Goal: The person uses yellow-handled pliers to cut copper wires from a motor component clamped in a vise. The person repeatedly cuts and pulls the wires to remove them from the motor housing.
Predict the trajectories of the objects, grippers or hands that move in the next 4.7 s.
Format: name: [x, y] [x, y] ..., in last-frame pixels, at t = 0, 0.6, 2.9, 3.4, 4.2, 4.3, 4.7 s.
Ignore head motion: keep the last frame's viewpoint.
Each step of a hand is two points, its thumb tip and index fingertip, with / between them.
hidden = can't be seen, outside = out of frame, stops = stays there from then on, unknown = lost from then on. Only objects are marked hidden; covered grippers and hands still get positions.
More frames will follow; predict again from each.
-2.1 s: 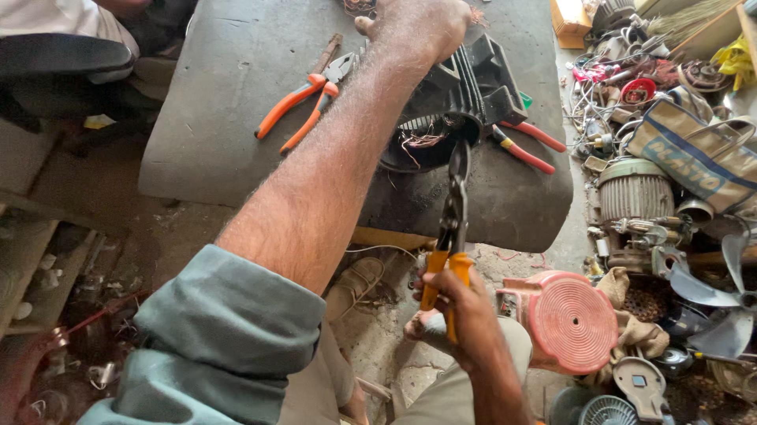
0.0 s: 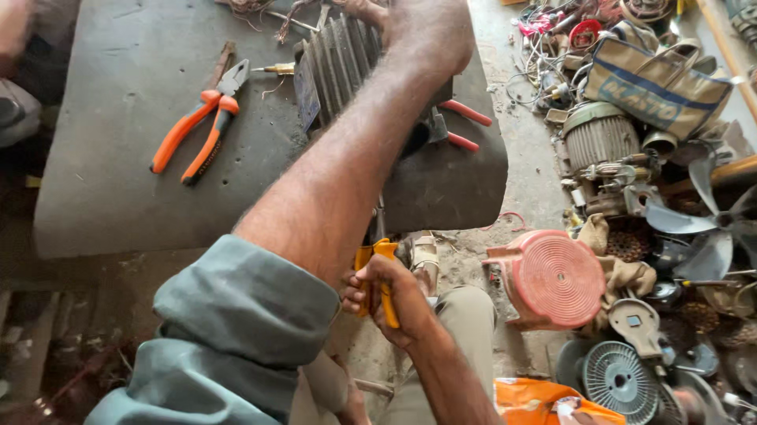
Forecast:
yellow-handled cutting pliers: [378, 240] [358, 262] [374, 295] [364, 277] [348, 261] [347, 263] [348, 257]
dark finned motor housing: hidden [362, 104] [369, 120] [363, 115] [364, 119] [362, 122] [370, 121]
right hand: [365, 272]/[363, 270] [341, 300]/[340, 284] [380, 347]/[344, 316] [360, 331]/[342, 300] [326, 296]/[340, 268] [324, 295]/[328, 282] [327, 281]/[327, 293]

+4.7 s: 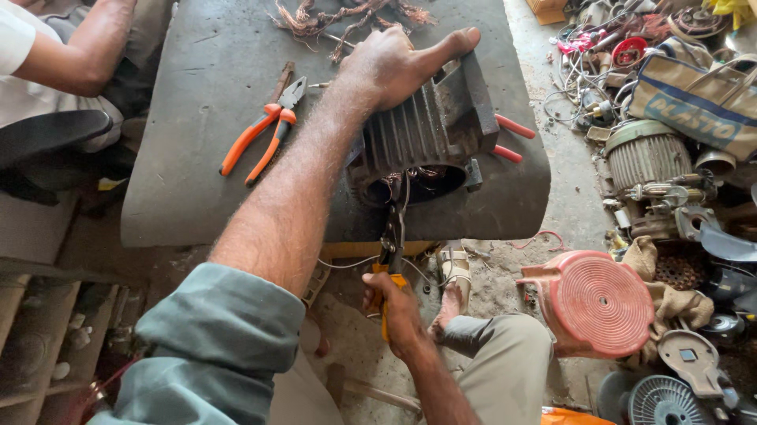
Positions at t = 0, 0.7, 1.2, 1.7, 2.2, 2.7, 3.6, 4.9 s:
yellow-handled cutting pliers: [390, 255] [391, 260] [400, 246] [398, 243] [391, 260] [379, 336] [399, 288] [385, 268]
left hand: [470, 47]/[411, 68] [466, 50]/[411, 67] [479, 55]/[410, 71] [472, 55]/[410, 59] [470, 52]/[416, 47] [469, 50]/[421, 43] [461, 44]/[410, 45] [462, 43]/[407, 83]
right hand: [370, 276]/[369, 287] [373, 284]/[383, 259] [387, 254]/[393, 272] [398, 258]/[410, 238] [393, 259]/[391, 270] [399, 321]/[366, 325] [376, 319]/[375, 288] [361, 292]/[365, 286]

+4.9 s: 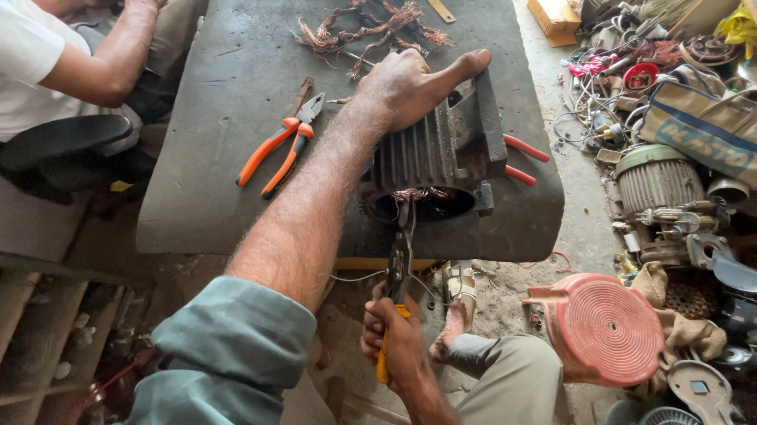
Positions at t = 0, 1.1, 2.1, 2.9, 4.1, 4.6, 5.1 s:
yellow-handled cutting pliers: [396, 281] [401, 279] [407, 276] [403, 293] [424, 344] [419, 363] [413, 337]
left hand: [482, 67]/[424, 102] [479, 69]/[419, 105] [473, 70]/[420, 103] [479, 67]/[418, 106] [497, 129]/[472, 62] [422, 211]/[437, 172] [395, 195]/[433, 166]
right hand: [372, 304]/[376, 299] [386, 290]/[380, 286] [392, 297]/[384, 273] [387, 313]/[378, 289] [410, 373]/[399, 336] [403, 387]/[395, 351] [397, 360]/[389, 328]

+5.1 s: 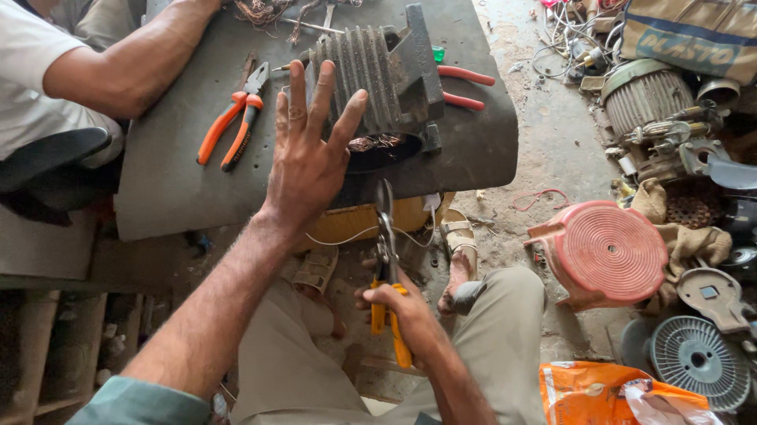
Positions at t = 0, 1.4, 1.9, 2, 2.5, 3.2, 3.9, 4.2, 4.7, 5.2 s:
yellow-handled cutting pliers: [388, 272] [387, 254] [385, 261] [386, 263] [387, 261] [363, 242] [358, 210] [358, 212] [395, 272] [389, 272]
left hand: [342, 139]/[359, 96] [362, 146]/[357, 90] [358, 145]/[359, 91] [358, 141]/[358, 91] [357, 141]/[358, 93] [358, 100]/[342, 31] [386, 15]/[364, 26] [384, 14]/[363, 25] [378, 136]/[368, 126] [380, 189]/[360, 150]
right hand: [373, 292]/[367, 269] [373, 270]/[368, 259] [370, 278]/[364, 266] [371, 279]/[366, 267] [372, 275]/[368, 268] [348, 259]/[344, 254] [343, 227]/[340, 214] [340, 232]/[340, 227] [372, 292]/[380, 269] [370, 288]/[378, 266]

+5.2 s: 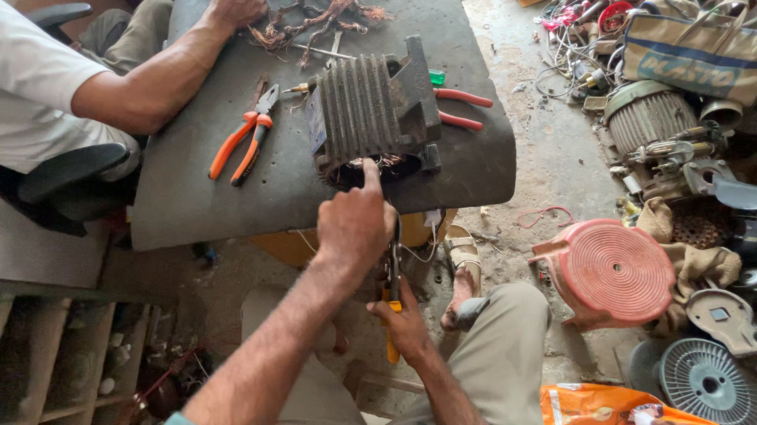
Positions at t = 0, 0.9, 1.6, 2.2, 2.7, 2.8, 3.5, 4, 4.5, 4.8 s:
yellow-handled cutting pliers: [392, 290] [383, 292] [376, 244] [372, 243] [368, 239] [368, 238] [385, 236] [374, 239] stops
dark finned motor housing: [373, 114] [373, 114] [383, 114] stops
left hand: [384, 209]/[365, 172] [351, 211]/[347, 187] [384, 50]/[364, 54] [383, 52]/[367, 61] [385, 52]/[367, 62] [386, 52]/[367, 57] [384, 50]/[365, 55] [385, 50]/[368, 65] stops
right hand: [373, 306]/[381, 284] [365, 314]/[376, 286] [374, 256]/[351, 254] [359, 258]/[355, 247] [354, 252]/[350, 265] [353, 253]/[351, 265] [370, 248]/[400, 232] [363, 260]/[357, 258] [362, 260]/[360, 260] [359, 265]/[368, 274]

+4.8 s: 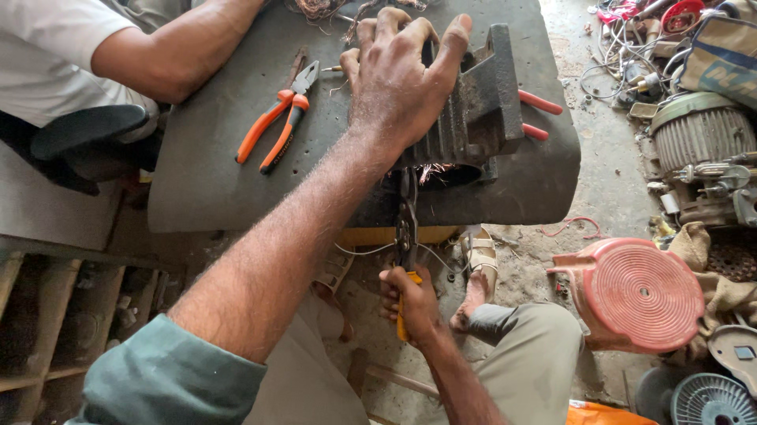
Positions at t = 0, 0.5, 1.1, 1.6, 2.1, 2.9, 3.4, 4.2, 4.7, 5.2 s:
yellow-handled cutting pliers: [406, 251] [405, 246] [408, 245] [407, 244] [407, 248] [408, 295] [407, 296] [406, 305] [400, 260] [412, 240]
dark finned motor housing: [446, 109] [445, 108] [443, 110] [446, 109] [444, 107] [425, 111] [425, 111] [425, 111] [443, 107] [437, 107]
left hand: [461, 38]/[431, 45] [461, 38]/[431, 48] [461, 40]/[431, 47] [464, 36]/[434, 41] [465, 38]/[433, 48] [410, 218]/[399, 159] [380, 208]/[387, 171] [453, 207]/[448, 179] [517, 101]/[478, 37] [514, 99]/[482, 28]
right hand: [388, 276]/[396, 286] [390, 261]/[386, 262] [387, 266]/[397, 266] [395, 258]/[384, 264] [385, 267]/[392, 265] [380, 318]/[406, 283] [383, 316]/[412, 282] [380, 322]/[401, 281] [394, 278]/[369, 253] [429, 229]/[388, 251]

